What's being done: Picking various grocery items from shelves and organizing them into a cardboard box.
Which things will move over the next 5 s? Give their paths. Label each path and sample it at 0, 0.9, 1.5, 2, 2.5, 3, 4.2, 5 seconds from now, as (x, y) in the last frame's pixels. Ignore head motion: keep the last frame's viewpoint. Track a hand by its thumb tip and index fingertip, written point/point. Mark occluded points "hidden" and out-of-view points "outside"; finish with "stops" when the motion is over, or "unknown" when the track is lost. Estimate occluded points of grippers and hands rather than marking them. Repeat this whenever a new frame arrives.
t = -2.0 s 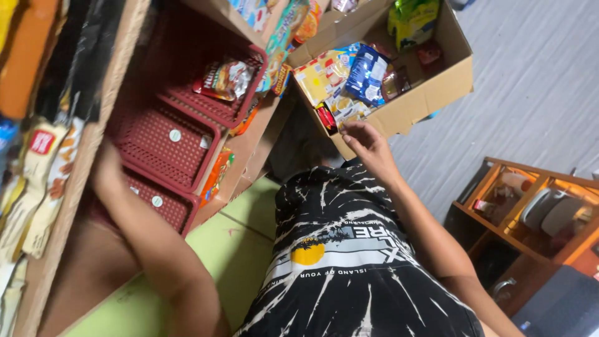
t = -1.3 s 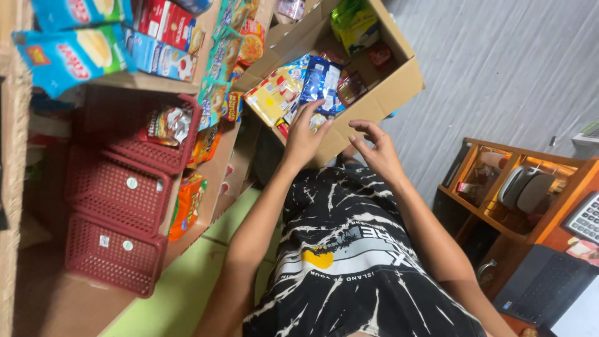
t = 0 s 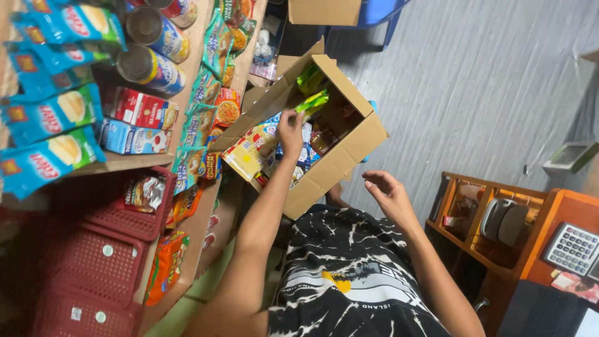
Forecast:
yellow-green Birch Tree milk pouch: (313, 101) (222, 333) outside outside (137, 325) (72, 289) hidden hidden
left hand: (301, 113)/(296, 116) (256, 253)/(230, 229) (233, 265)/(228, 261) (192, 286)/(188, 284) (218, 280)/(183, 266) (97, 270)/(78, 269) (114, 236)/(78, 246) (315, 102)/(306, 98)
right hand: (366, 184)/(364, 176) (286, 231)/(261, 217) (289, 244)/(267, 235) (276, 248)/(263, 234) (241, 229)/(236, 218) (242, 232)/(225, 204) (299, 196)/(295, 186) (355, 193)/(352, 182)

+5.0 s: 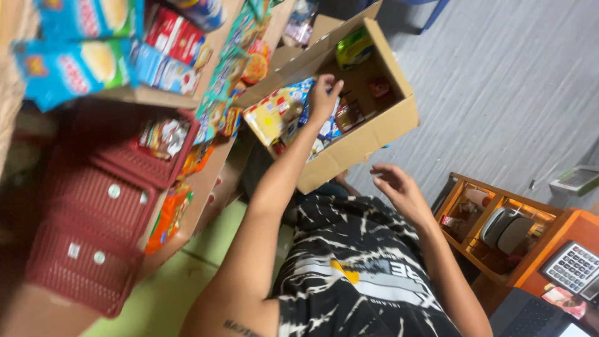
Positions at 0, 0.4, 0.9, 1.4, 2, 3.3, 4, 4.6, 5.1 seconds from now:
yellow-green Birch Tree milk pouch: (355, 48) (353, 44) (335, 80) (334, 200) (320, 272) outside hidden hidden hidden
left hand: (344, 83)/(335, 77) (348, 56)/(336, 50) (318, 96)/(316, 106) (294, 203)/(283, 188) (314, 221)/(311, 211) (151, 272)/(129, 265) (25, 204)/(13, 197) (5, 198)/(2, 189) (46, 193)/(42, 188)
right hand: (375, 180)/(373, 169) (391, 190)/(390, 179) (384, 167)/(383, 157) (350, 169)/(353, 127) (364, 194)/(360, 172) (192, 230)/(180, 205) (159, 198)/(141, 188) (167, 204)/(160, 196) (197, 214)/(180, 203)

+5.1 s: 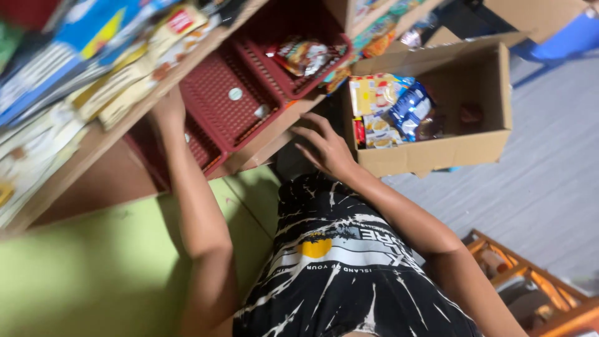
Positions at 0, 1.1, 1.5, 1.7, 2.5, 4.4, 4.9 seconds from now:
yellow and red Coffee-mate box: (372, 94) (364, 92) (367, 123) (296, 133) (183, 149) hidden hidden
left hand: (173, 71)/(169, 67) (355, 107)/(345, 101) (349, 148)/(337, 124) (293, 160)/(267, 140) (165, 214)/(100, 190) unknown
right hand: (300, 147)/(295, 129) (408, 163)/(405, 161) (375, 134)/(375, 114) (324, 140)/(311, 125) (234, 132)/(211, 80) (311, 124)/(302, 100) (318, 125)/(309, 104)

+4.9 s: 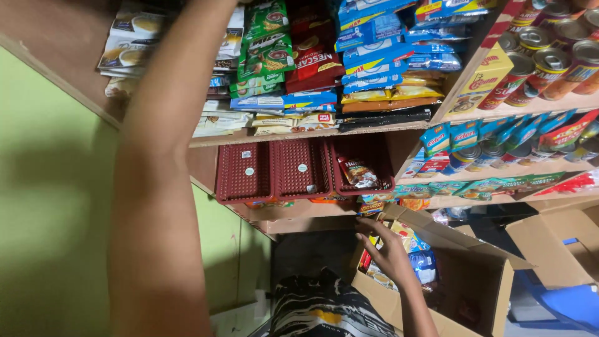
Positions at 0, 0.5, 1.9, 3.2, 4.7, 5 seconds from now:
strip of white San Mig coffee sachets: (380, 275) hidden (371, 274) (416, 284) (380, 231) (378, 236)
right hand: (359, 237)/(360, 220) (383, 269)/(383, 260) (408, 314)/(407, 307) (437, 293)/(443, 289) (399, 300)/(396, 297) (395, 314)/(394, 300)

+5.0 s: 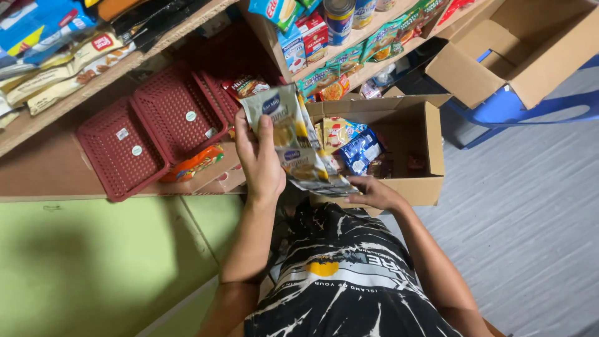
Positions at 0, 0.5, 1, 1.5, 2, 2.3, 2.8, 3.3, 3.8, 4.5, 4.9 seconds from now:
strip of white San Mig coffee sachets: (293, 142) (337, 167) (347, 166) (356, 156) (324, 159) (331, 150) (297, 143) (313, 161) (243, 166) hidden hidden
left hand: (262, 119)/(258, 107) (328, 152)/(324, 138) (343, 164)/(339, 152) (341, 166)/(341, 156) (314, 143)/(303, 124) (321, 144)/(309, 127) (269, 135)/(273, 123) (303, 155)/(280, 139) (228, 172)/(199, 154) outside outside
right hand: (346, 197)/(343, 186) (358, 156)/(351, 142) (360, 137)/(355, 119) (373, 126)/(366, 110) (352, 167)/(344, 145) (340, 163)/(341, 142) (360, 170)/(339, 168) (325, 162)/(331, 133) (260, 143)/(254, 122) (225, 143)/(213, 128) (231, 149)/(219, 136)

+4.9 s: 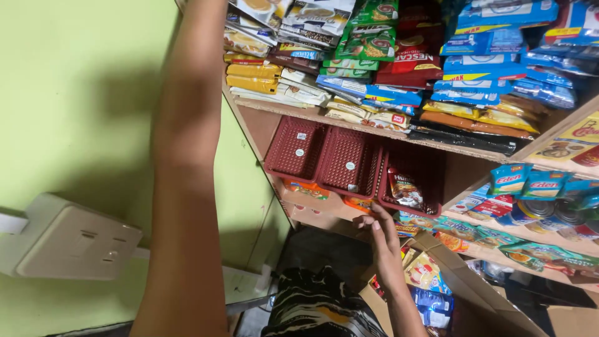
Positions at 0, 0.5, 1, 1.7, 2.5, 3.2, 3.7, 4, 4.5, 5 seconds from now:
strip of tan Nescafe sachets: (425, 273) (425, 273) (425, 273) (425, 273) (430, 288) outside outside outside outside outside
left hand: (255, 3)/outside (288, 59)/(277, 49) (385, 292)/(394, 275) (395, 303)/(394, 287) (399, 280)/(396, 276) (458, 272)/(469, 268) (454, 274)/(463, 272) outside/(453, 323) (455, 292)/(460, 278) (453, 308)/(461, 316)
right hand: (375, 223)/(372, 205) (374, 248)/(366, 239) (374, 297)/(373, 285) outside outside (421, 324)/(433, 311) outside outside/(491, 321) (431, 336)/(437, 322) outside/(464, 333)

